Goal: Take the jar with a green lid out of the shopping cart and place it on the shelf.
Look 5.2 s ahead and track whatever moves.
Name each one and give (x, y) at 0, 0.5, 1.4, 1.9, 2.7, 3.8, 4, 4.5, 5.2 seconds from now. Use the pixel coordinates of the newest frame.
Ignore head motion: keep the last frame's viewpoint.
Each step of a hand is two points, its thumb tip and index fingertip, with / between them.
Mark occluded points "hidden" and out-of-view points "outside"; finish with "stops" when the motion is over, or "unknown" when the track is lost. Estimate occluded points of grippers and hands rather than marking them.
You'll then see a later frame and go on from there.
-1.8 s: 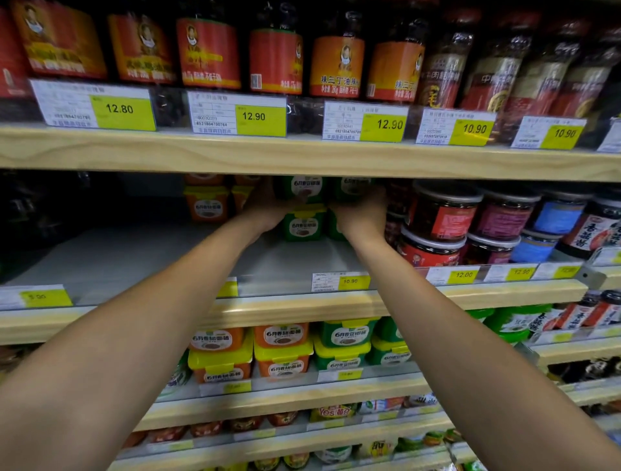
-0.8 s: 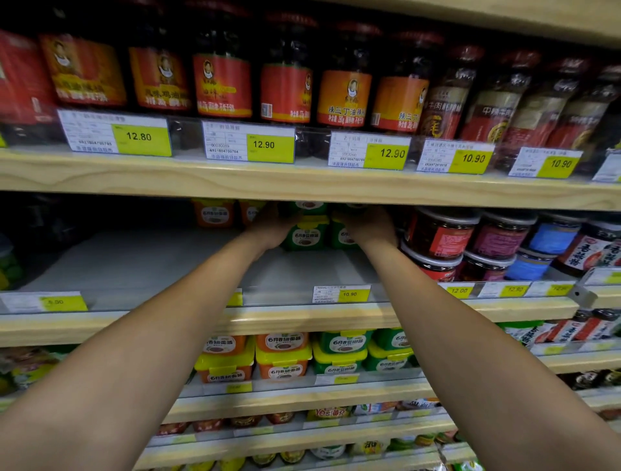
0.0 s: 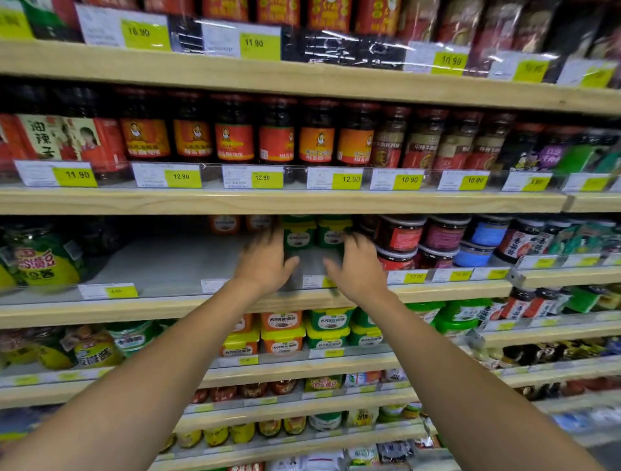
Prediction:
left hand: (297, 258)/(281, 223) (484, 379)/(471, 326) outside outside outside outside outside outside outside
right hand: (326, 258)/(344, 240) (510, 373)/(522, 338) outside outside outside outside outside outside outside

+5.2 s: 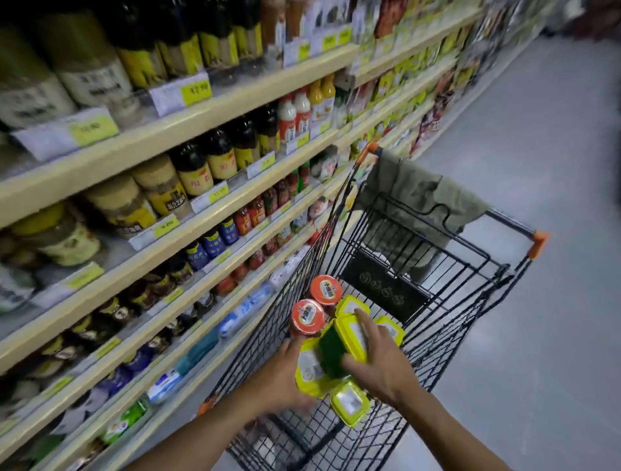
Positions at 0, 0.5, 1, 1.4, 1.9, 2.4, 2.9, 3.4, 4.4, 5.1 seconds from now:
green tub with yellow lid: (313, 367) (304, 425) outside hidden hidden hidden hidden hidden hidden hidden
green tub with yellow lid: (343, 345) (346, 392) (249, 445) outside hidden hidden hidden hidden hidden hidden
left hand: (322, 402)/(311, 329) outside/(291, 381) outside unknown
right hand: (342, 357)/(357, 306) (350, 436)/(342, 342) outside/(247, 357) outside unknown

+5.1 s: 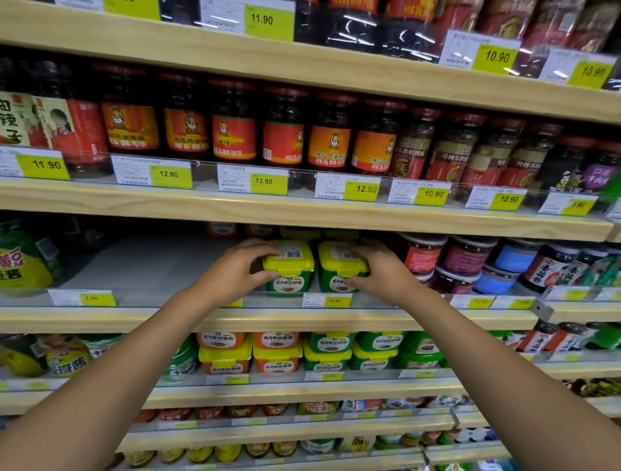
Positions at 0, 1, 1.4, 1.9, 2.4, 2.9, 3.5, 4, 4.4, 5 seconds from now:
green tub with yellow lid: (288, 266) (312, 264) (313, 261) (312, 261) (310, 261) (317, 263) (337, 272) hidden hidden hidden
green tub with yellow lid: (342, 266) (354, 266) (353, 263) (351, 262) (350, 261) (355, 263) (382, 274) hidden hidden hidden
left hand: (276, 275)/(281, 253) (299, 272)/(303, 253) (300, 268)/(305, 250) (300, 269)/(304, 249) (301, 267)/(302, 245) (315, 281)/(313, 245) (513, 440)/(509, 379) outside outside outside
right hand: (346, 280)/(347, 247) (359, 279)/(354, 251) (360, 273)/(350, 246) (359, 273)/(351, 248) (360, 275)/(353, 252) (367, 284)/(372, 259) (583, 445)/(593, 394) outside outside outside

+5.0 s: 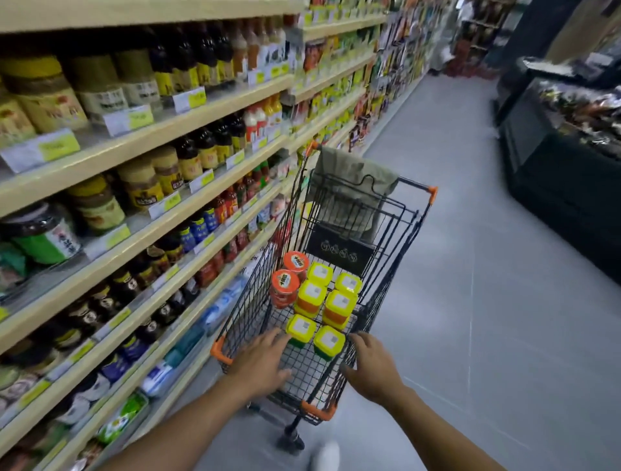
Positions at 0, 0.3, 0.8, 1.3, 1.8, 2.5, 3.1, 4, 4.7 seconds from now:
green tub with yellow lid: (301, 330) (301, 330) (301, 330) (301, 330) (297, 331) (280, 336) (262, 287) (184, 250) hidden
green tub with yellow lid: (329, 343) (329, 343) (329, 343) (326, 342) (326, 349) (314, 347) (305, 273) (307, 179) (97, 318)
left hand: (293, 368)/(290, 330) (294, 341)/(285, 314) (302, 329)/(286, 315) (307, 334)/(283, 316) (306, 341)/(281, 321) (290, 343)/(260, 325) (267, 293)/(245, 269) (185, 265)/(145, 225) unknown
right hand: (341, 361)/(349, 331) (338, 331)/(337, 316) (337, 325)/(328, 316) (337, 332)/(322, 322) (336, 343)/(312, 322) (322, 348)/(309, 318) (302, 282)/(304, 261) (318, 176)/(311, 143) (104, 363)/(70, 279)

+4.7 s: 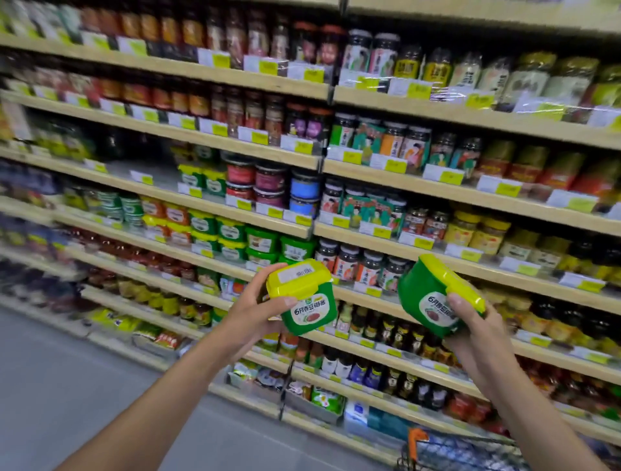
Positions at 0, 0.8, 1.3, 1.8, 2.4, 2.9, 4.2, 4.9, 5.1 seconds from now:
green tub with yellow lid: (303, 296) (14, 248) (67, 204) (126, 173) (164, 155) (173, 152) (179, 152) stops
green tub with yellow lid: (440, 295) (188, 234) (172, 199) (185, 182) (187, 184) (175, 177) (182, 177) (192, 160) (195, 160)
left hand: (295, 301)/(290, 269) outside/(20, 228) (55, 206)/(64, 197) (123, 178)/(121, 164) (154, 152)/(168, 148) (162, 143)/(182, 143) (165, 156)/(164, 152) (186, 166)/(188, 156) (191, 165)/(190, 157)
right hand: (445, 293)/(443, 281) (167, 235)/(211, 222) (158, 199)/(193, 191) (173, 178)/(201, 177) (180, 185)/(202, 179) (166, 177)/(195, 174) (177, 178)/(203, 175) (187, 166)/(205, 152) (194, 165)/(210, 151)

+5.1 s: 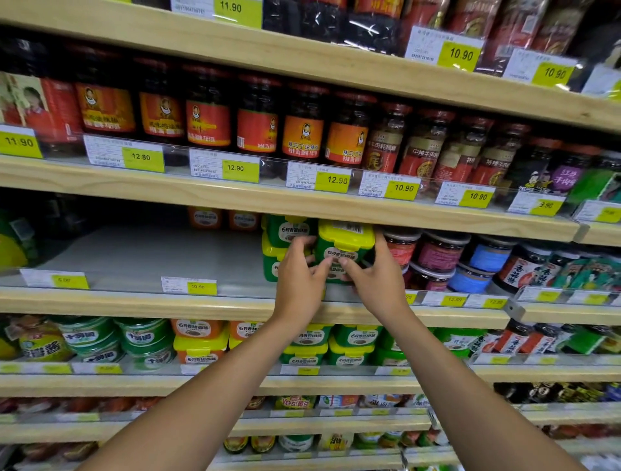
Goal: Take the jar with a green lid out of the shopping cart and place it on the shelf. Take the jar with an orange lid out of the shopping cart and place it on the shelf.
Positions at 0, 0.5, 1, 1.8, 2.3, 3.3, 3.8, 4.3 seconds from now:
green tub with yellow lid: (344, 247) (345, 238) (340, 234) (338, 234) (339, 234) hidden hidden hidden
left hand: (328, 255)/(314, 235) (317, 269)/(316, 236) (326, 270)/(320, 236) (333, 269)/(324, 234) (358, 293)/(352, 251) outside outside outside
right hand: (339, 256)/(361, 224) (349, 248)/(368, 234) (348, 259)/(358, 234) (338, 266)/(350, 235) (364, 287)/(376, 257) outside outside outside

